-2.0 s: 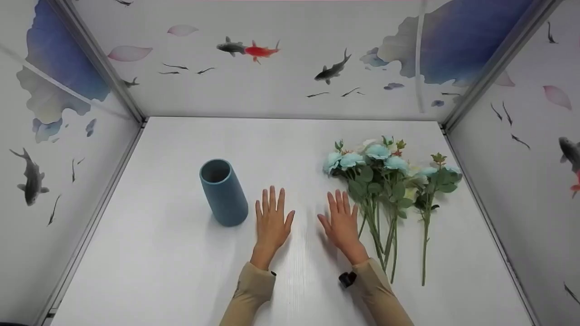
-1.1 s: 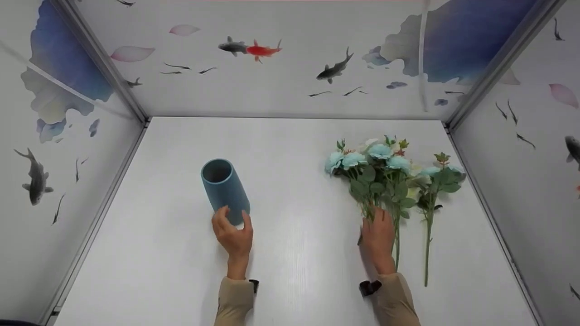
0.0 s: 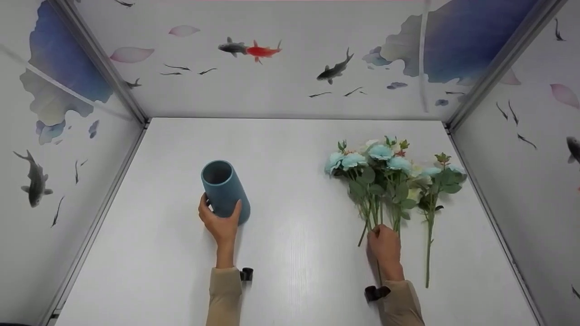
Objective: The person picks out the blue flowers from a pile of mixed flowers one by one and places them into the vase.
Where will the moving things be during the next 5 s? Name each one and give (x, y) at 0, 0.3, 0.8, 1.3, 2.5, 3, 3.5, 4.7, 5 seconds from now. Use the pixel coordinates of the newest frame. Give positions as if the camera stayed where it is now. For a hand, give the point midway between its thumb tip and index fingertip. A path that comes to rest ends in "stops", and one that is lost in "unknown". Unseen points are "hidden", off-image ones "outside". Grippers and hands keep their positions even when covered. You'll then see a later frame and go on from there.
teal ceramic vase: (226, 193) (226, 193) (238, 191) (248, 190) (272, 191) stops
blue flower stem: (362, 188) (359, 185) (355, 178) (348, 173) (337, 167) (336, 167) (327, 168) (314, 172) (311, 173)
left hand: (228, 199) (229, 198) (241, 197) (250, 196) (274, 197) (300, 205) (329, 193) (324, 195) (321, 193)
right hand: (376, 233) (373, 229) (367, 225) (360, 221) (345, 217) (343, 218) (334, 220) (323, 224) (325, 223)

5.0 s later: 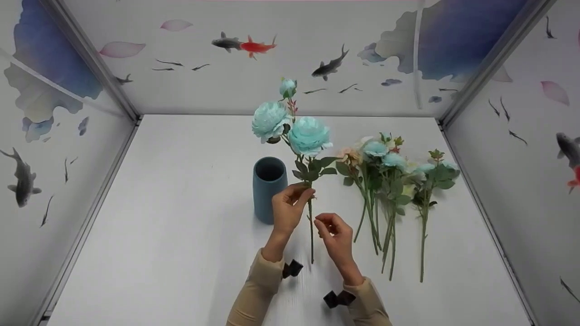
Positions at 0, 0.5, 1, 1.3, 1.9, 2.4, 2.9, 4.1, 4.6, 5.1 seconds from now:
blue flower stem: (307, 169) (297, 163) (282, 148) (270, 140) (239, 125) (221, 118) (239, 123) (252, 146) (258, 149) (263, 153)
left hand: (317, 189) (306, 182) (294, 165) (283, 156) (259, 140) (241, 127) (255, 137) (265, 159) (266, 165) (268, 169)
right hand: (321, 220) (339, 220) (364, 227) (371, 231) (376, 233) (373, 234) (374, 234) (399, 240) stops

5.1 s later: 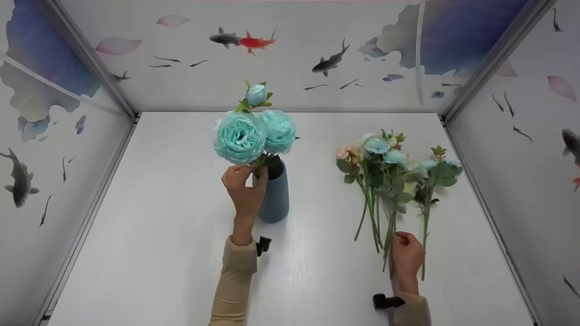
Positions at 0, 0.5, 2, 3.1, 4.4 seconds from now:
blue flower stem: (262, 152) (267, 155) (277, 154) (290, 144) (290, 144)
blue flower stem: (392, 183) (392, 183) (382, 170) (369, 167) (355, 169)
left hand: (267, 168) (269, 168) (267, 170) (295, 184) (349, 203)
right hand: (399, 235) (398, 235) (391, 230) (381, 226) (361, 229)

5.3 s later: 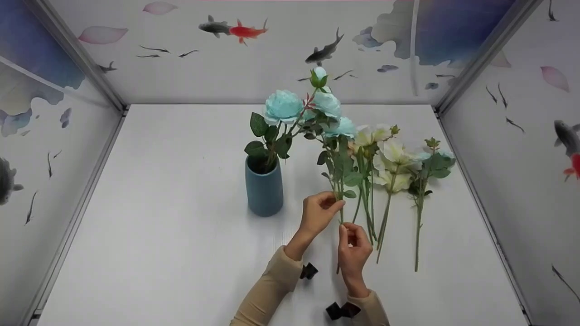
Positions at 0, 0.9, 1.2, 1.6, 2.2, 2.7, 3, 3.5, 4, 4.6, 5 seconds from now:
blue flower stem: (341, 165) (345, 165) (351, 165) (373, 169) (351, 160) (323, 158) (301, 154) (256, 145) (215, 139) (178, 142) (191, 142)
left hand: (346, 200) (343, 203) (345, 205) (357, 208) (342, 200) (322, 196) (308, 193) (273, 184) (252, 169) (235, 157) (238, 146)
right hand: (346, 226) (364, 225) (383, 227) (391, 228) (397, 229) (403, 231) (405, 233) (418, 241) (422, 247) stops

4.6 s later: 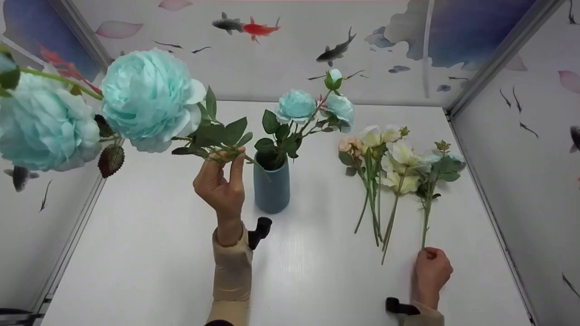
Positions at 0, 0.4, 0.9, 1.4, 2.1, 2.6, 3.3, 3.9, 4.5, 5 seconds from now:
blue flower stem: (190, 136) (203, 136) (223, 124) (237, 120) (254, 123) (259, 132) (260, 140) (263, 146) (260, 153) (260, 155)
left hand: (246, 153) (249, 142) (259, 138) (265, 144) (272, 149) (273, 157) (273, 163) stops
right hand: (429, 251) (427, 251) (428, 245) (431, 236) stops

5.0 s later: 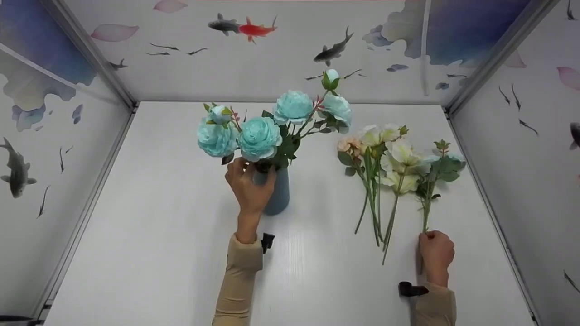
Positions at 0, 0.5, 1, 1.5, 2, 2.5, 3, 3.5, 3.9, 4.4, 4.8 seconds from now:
blue flower stem: (432, 180) (433, 180) (441, 175) (436, 161) (408, 156) (384, 156) (371, 154) (367, 154) (364, 154) (358, 155) (353, 157)
left hand: (272, 164) (270, 166) (264, 171) (284, 180) (294, 182) (304, 182) (313, 185) (327, 190) (334, 193) (349, 198) (351, 199)
right hand: (427, 236) (427, 236) (430, 231) (422, 225) (398, 226) (378, 230) (367, 234) (363, 235) (359, 235) (353, 237) (348, 239)

